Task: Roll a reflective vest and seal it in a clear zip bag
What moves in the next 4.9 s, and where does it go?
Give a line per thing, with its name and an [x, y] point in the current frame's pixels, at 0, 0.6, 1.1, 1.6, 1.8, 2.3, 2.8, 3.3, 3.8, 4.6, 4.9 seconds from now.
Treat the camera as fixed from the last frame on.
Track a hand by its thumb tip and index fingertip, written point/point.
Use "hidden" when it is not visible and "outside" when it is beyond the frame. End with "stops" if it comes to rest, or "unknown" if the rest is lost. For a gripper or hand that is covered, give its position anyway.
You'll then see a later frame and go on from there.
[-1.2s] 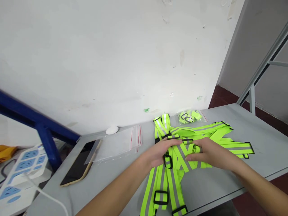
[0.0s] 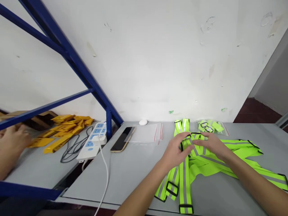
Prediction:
rolled neon reflective vest: [193, 143] [186, 144] [187, 151] [187, 157] [186, 158] [185, 157] [181, 162] [181, 163] [181, 162] [179, 162] [180, 150]
stack of clear zip bags: [146, 134] [146, 134] [146, 134] [147, 136] [148, 136] [151, 139] [151, 139] [148, 140] [143, 136] stops
left hand: [194, 145]/[192, 133] [177, 151]/[183, 138] [180, 160]/[184, 140] [150, 139]/[144, 127] [157, 145]/[155, 135] [130, 135]/[127, 130] [132, 136]/[126, 128] [151, 137]/[153, 129] [136, 134]/[138, 135] [164, 144]/[162, 147] [161, 140]/[161, 147]
right hand: [194, 140]/[196, 133] [182, 144]/[185, 130] [181, 150]/[185, 140] [189, 156]/[190, 146] [187, 156]/[189, 147] [184, 154]/[187, 145] [180, 159]/[183, 148] [181, 160]/[183, 149] [181, 160]/[183, 149] [180, 161]/[182, 148] [183, 148]/[188, 139]

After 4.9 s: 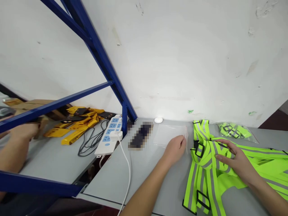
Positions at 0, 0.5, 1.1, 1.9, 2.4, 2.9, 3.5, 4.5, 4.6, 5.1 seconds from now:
rolled neon reflective vest: [209, 154] [217, 144] [208, 155] [222, 151] [207, 150] [207, 152] [215, 150] [212, 149] stops
clear zip bag: [171, 136] [177, 136] [181, 139] [185, 135] [190, 133] [193, 125] [213, 126] [204, 133] [204, 131] [198, 133]
left hand: [184, 140]/[184, 147] [192, 147]/[191, 151] [202, 144]/[210, 148] [192, 141]/[188, 141] [191, 149]/[195, 148] [194, 147]/[200, 144] [196, 144]/[198, 137] [196, 146]/[194, 153] [194, 143]/[193, 149] [201, 150]/[201, 155]
right hand: [215, 152]/[216, 141] [224, 141]/[224, 132] [212, 160]/[215, 146] [219, 155]/[217, 143] [215, 159]/[203, 158] [216, 156]/[203, 154] [216, 156]/[214, 145] [215, 155]/[213, 145] [215, 154]/[214, 143] [214, 152]/[209, 145]

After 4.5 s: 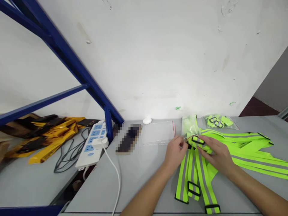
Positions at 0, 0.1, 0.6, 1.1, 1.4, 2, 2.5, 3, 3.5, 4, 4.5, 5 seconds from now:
rolled neon reflective vest: [198, 142] [199, 140] [197, 140] [193, 138] [192, 136] [185, 135] [186, 133] [185, 134] [186, 130] [186, 129] [186, 127] [184, 130]
clear zip bag: [190, 127] [190, 125] [185, 128] [180, 128] [178, 130] [177, 132] [177, 130] [176, 128] [182, 128] [182, 127] [184, 126] [183, 130]
left hand: [184, 141]/[183, 148] [182, 139]/[182, 144] [189, 144]/[190, 149] [190, 142]/[192, 148] [193, 145]/[195, 151] [185, 139]/[186, 144] [182, 139]/[183, 143] [179, 131]/[182, 141] [183, 133]/[182, 146] [184, 133]/[184, 145] [191, 137]/[183, 136] [182, 142]/[181, 137]
right hand: [201, 147]/[198, 137] [201, 145]/[200, 135] [200, 144]/[195, 138] [198, 145]/[195, 140] [197, 140]/[194, 135] [187, 142]/[181, 135] [185, 142]/[181, 134] [194, 145]/[183, 140] [192, 140]/[184, 134] [190, 138]/[185, 131] [192, 136]/[187, 130] [190, 140]/[192, 141]

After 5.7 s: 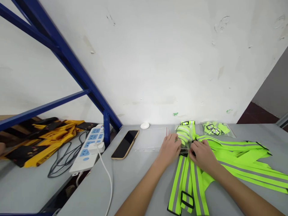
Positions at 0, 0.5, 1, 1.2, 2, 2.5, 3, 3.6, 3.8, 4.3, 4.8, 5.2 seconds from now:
rolled neon reflective vest: [184, 134] [188, 145] [193, 140] [192, 138] [190, 161] [195, 163] [198, 165] [199, 169] [198, 169] [193, 162] [195, 162] [197, 162]
clear zip bag: [184, 136] [188, 145] [193, 140] [192, 138] [190, 157] [195, 160] [198, 162] [199, 165] [198, 165] [193, 159] [195, 160] [197, 160]
left hand: [177, 145]/[180, 146] [192, 166]/[190, 140] [184, 140]/[190, 138] [181, 132]/[187, 131] [179, 131]/[184, 137] [186, 136]/[186, 143] [187, 139]/[186, 147] [188, 139]/[189, 144] [188, 139]/[188, 143] [181, 136]/[180, 135] [198, 146]/[195, 137] [204, 143]/[205, 148]
right hand: [191, 148]/[193, 153] [199, 142]/[200, 148] [202, 143]/[203, 134] [201, 143]/[198, 136] [199, 141]/[200, 140] [207, 130]/[208, 139] [204, 137]/[204, 143] [202, 147]/[204, 151] [204, 142]/[207, 148] [203, 140]/[206, 148] [203, 144]/[207, 152] [205, 143]/[204, 149]

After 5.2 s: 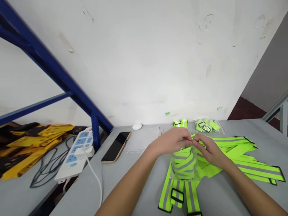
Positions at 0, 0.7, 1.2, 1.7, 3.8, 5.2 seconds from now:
rolled neon reflective vest: [184, 162] [188, 170] [203, 181] [213, 174] [191, 124] [191, 124]
clear zip bag: [184, 160] [188, 169] [203, 182] [213, 172] [192, 124] [192, 124]
black smartphone in tan case: [117, 146] [117, 146] [117, 146] [117, 146] [121, 149] [229, 138]
left hand: [192, 142]/[193, 147] [188, 153]/[188, 157] [194, 168]/[186, 168] [201, 149]/[186, 154] [129, 142]/[121, 136] [238, 128]/[223, 118]
right hand: [194, 142]/[193, 148] [196, 156]/[200, 158] [208, 171]/[217, 180] [225, 157]/[233, 165] [194, 142]/[200, 133] [237, 130]/[226, 128]

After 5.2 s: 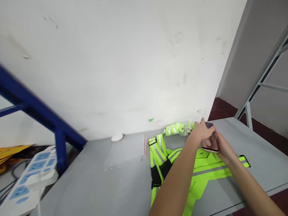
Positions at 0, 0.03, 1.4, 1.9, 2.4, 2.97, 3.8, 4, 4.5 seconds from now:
black smartphone in tan case: [210, 138] [215, 138] [219, 131] stops
left hand: [214, 128]/[203, 121] [217, 128]/[206, 120] [167, 161]/[172, 160] [153, 164]/[155, 170] unknown
right hand: [214, 130]/[206, 130] [216, 130]/[210, 130] [227, 138]/[222, 137] unknown

